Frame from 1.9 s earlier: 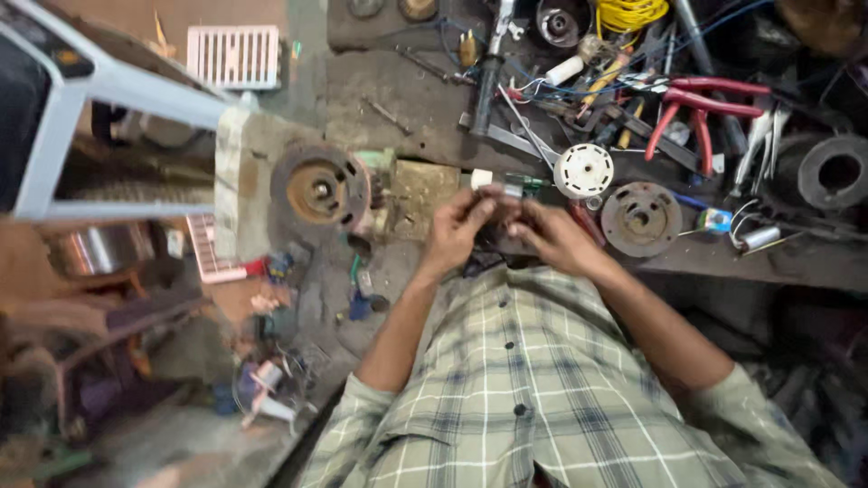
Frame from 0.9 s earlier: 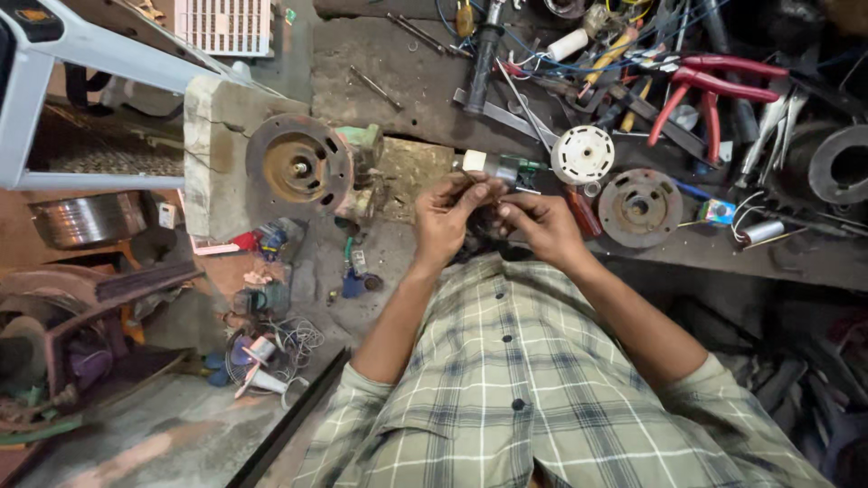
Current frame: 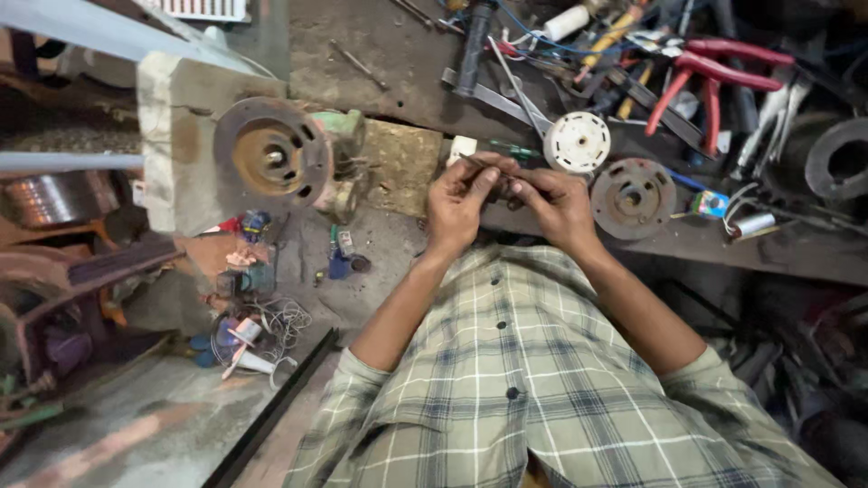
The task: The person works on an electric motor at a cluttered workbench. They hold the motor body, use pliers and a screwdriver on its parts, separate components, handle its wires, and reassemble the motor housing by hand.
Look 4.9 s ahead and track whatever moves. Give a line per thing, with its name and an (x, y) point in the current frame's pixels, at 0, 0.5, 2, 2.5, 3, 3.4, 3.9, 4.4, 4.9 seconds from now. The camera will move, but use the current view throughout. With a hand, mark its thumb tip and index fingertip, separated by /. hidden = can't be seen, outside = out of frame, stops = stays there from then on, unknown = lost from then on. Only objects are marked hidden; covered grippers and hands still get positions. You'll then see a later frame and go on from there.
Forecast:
black and white electric motor: (475, 155) (475, 155) (475, 155) (475, 155) (475, 155) (475, 155) (477, 166) (470, 179) (470, 181)
long thin metal bolt: (488, 168) (509, 180) (494, 185) (504, 181) (479, 170) (479, 193) (538, 192) (528, 177) (499, 188)
left hand: (487, 172)/(487, 160) (506, 185)/(511, 172) (504, 186)/(504, 182) (514, 176)/(513, 181) (494, 169)/(491, 171) (492, 198)/(491, 188) (509, 204)/(475, 160) (472, 191)/(437, 149) (471, 196)/(437, 149)
right hand: (513, 186)/(508, 177) (527, 207)/(526, 196) (529, 213)/(531, 199) (544, 214)/(549, 201) (567, 214)/(572, 205) (593, 226)/(601, 201) (561, 199)/(557, 188) (565, 193)/(577, 191) (524, 201)/(538, 199)

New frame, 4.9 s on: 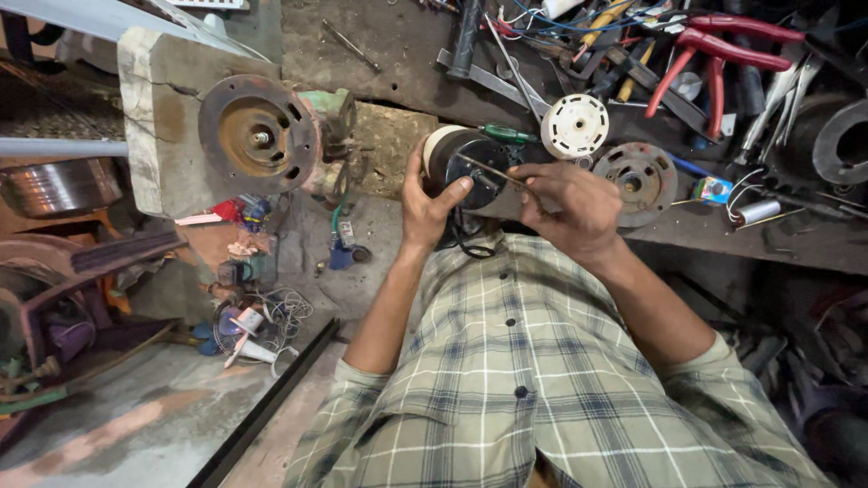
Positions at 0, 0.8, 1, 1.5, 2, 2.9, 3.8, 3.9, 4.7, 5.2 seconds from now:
black and white electric motor: (465, 165) (479, 187) (478, 187) (460, 172) (463, 173) (421, 214) (416, 229) (418, 229) stops
long thin metal bolt: (494, 172) (487, 177) (485, 178) (481, 181) hidden hidden (461, 177) (461, 178) (455, 188) (463, 185)
left hand: (466, 182)/(434, 135) (485, 221)/(465, 142) (491, 224)/(468, 142) (478, 200)/(434, 130) (484, 202)/(439, 132) (361, 202)/(416, 167) (371, 209)/(441, 177) (370, 207)/(443, 174) (383, 199)/(440, 178) (418, 199)/(452, 179)
right hand: (520, 185)/(533, 184) (497, 228)/(478, 138) (489, 227)/(476, 141) (487, 190)/(490, 178) (502, 190)/(493, 173) (532, 197)/(523, 188) (480, 180)/(481, 174) (479, 180)/(481, 173) (468, 194)/(465, 180) (472, 191)/(470, 177)

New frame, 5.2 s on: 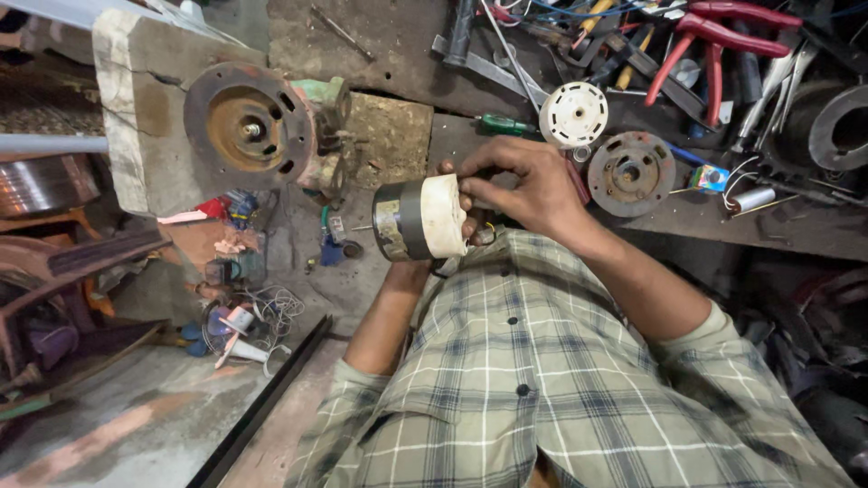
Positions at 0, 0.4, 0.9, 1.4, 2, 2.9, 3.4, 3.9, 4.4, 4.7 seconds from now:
black and white electric motor: (419, 218) (408, 220) (405, 206) (430, 205) (439, 209) (433, 202) (465, 210) (472, 217) (479, 221) (482, 223)
long thin metal bolt: (461, 178) (458, 174) (456, 166) (484, 169) (492, 170) (483, 164) hidden hidden hidden hidden
left hand: (414, 192)/(448, 171) (402, 194)/(447, 170) (398, 179)/(450, 162) (421, 181)/(475, 160) (393, 173)/(480, 160) (425, 175)/(471, 157) (407, 178)/(489, 164) (418, 188)/(492, 171) (428, 195)/(492, 174) (434, 196)/(496, 175)
right hand: (470, 183)/(468, 169) (493, 200)/(486, 174) (609, 201)/(603, 187) (564, 178)/(569, 170) (510, 176)/(506, 164) (499, 175)/(498, 162) (510, 181)/(508, 162) (519, 186)/(499, 154) (529, 192)/(515, 155) (536, 201)/(522, 153)

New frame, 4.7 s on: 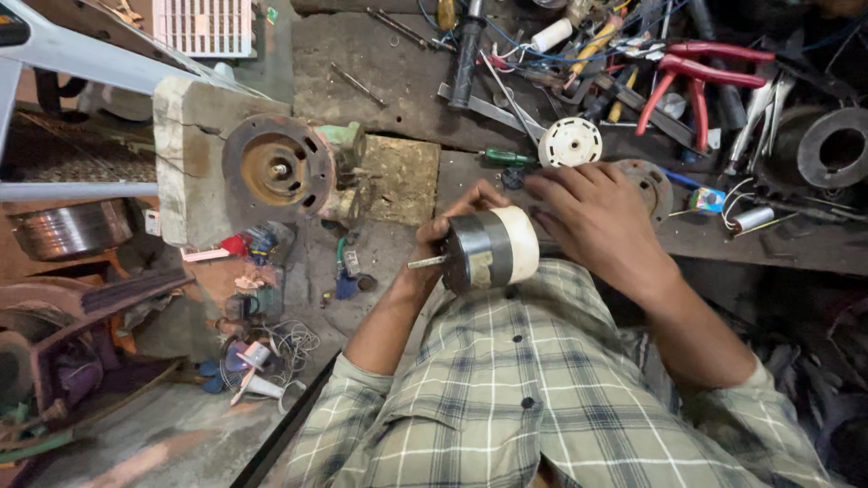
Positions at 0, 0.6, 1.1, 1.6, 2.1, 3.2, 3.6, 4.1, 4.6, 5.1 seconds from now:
black and white electric motor: (490, 248) (494, 252) (488, 255) (482, 248) (475, 244) (443, 271) (471, 260) (470, 251) (484, 245) (487, 237)
left hand: (442, 223)/(501, 203) (443, 226)/(502, 206) (438, 234)/(495, 208) (437, 232)/(491, 205) (426, 229)/(479, 199) (391, 240)/(464, 224) (419, 242)/(489, 209) (421, 231)/(474, 206) (436, 230)/(480, 199) (441, 223)/(481, 192)
right hand: (540, 226)/(524, 182) (542, 221)/(521, 172) (545, 224)/(520, 181) (534, 238)/(510, 193) (523, 217)/(495, 172) (494, 250)/(487, 226) (513, 229)/(528, 234) (517, 233)/(517, 219) (533, 224)/(534, 212) (540, 219)/(534, 200)

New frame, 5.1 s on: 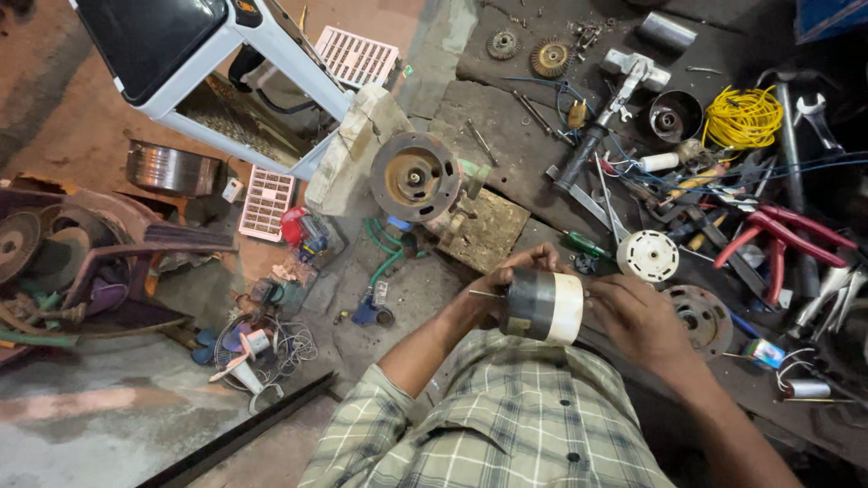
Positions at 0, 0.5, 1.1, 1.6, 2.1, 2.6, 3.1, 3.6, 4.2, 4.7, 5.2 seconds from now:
black and white electric motor: (542, 305) (537, 322) (506, 344) (498, 353) (519, 276) (525, 268) (536, 270) (540, 261) (566, 262) stops
long thin metal bolt: (481, 142) (481, 142) (481, 142) (481, 142) (481, 142) (481, 142) (481, 142) (481, 142) (480, 138) (508, 200) (544, 280)
left hand: (508, 275)/(548, 265) (498, 289)/(543, 269) (476, 303)/(524, 291) (474, 309)/(523, 304) (494, 246)/(510, 252) (495, 246)/(517, 259) (505, 249)/(535, 272) (528, 293)/(518, 283) (505, 319)/(506, 309) (497, 273)/(504, 257) (534, 275)/(545, 276)
right hand: (595, 310)/(595, 291) (588, 319)/(586, 301) (554, 349)/(558, 331) (543, 348)/(535, 357) (630, 315)/(636, 301) (654, 319)/(660, 306) (517, 321)/(561, 248) (536, 278)/(568, 236) (489, 157)/(495, 151) (544, 249)/(550, 241) (562, 320)/(561, 314)

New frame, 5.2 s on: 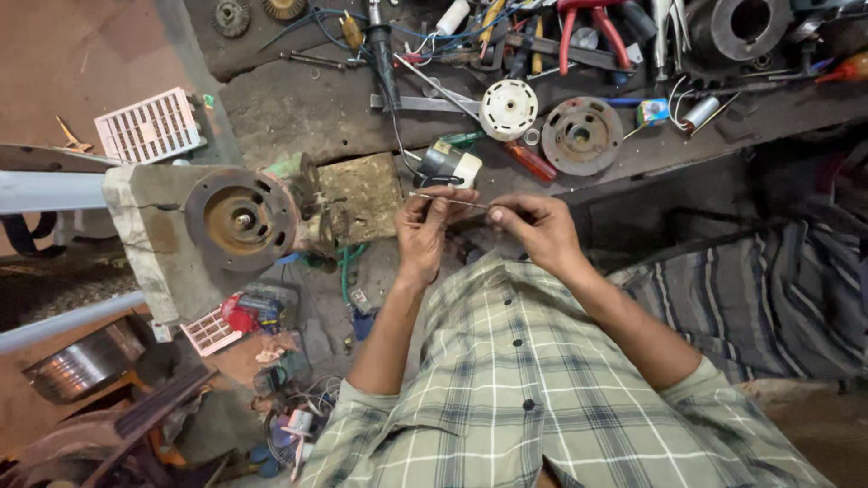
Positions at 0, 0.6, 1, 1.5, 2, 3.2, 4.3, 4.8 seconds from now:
long thin metal bolt: (449, 199) (437, 204) (439, 201) (441, 198) (445, 197) (449, 187) (448, 185) (460, 184)
left hand: (442, 199)/(452, 191) (438, 206)/(438, 193) (438, 199)/(437, 188) (445, 193)/(445, 187) (451, 191)/(452, 187) (453, 184)/(455, 181) (453, 189)/(454, 188) (462, 189)/(460, 182)
right hand: (496, 213)/(492, 208) (483, 211)/(480, 200) (483, 212)/(481, 198) (485, 208)/(486, 194) (488, 210)/(489, 194) (493, 207)/(493, 190) (581, 166)/(581, 152) (520, 197)/(520, 174)

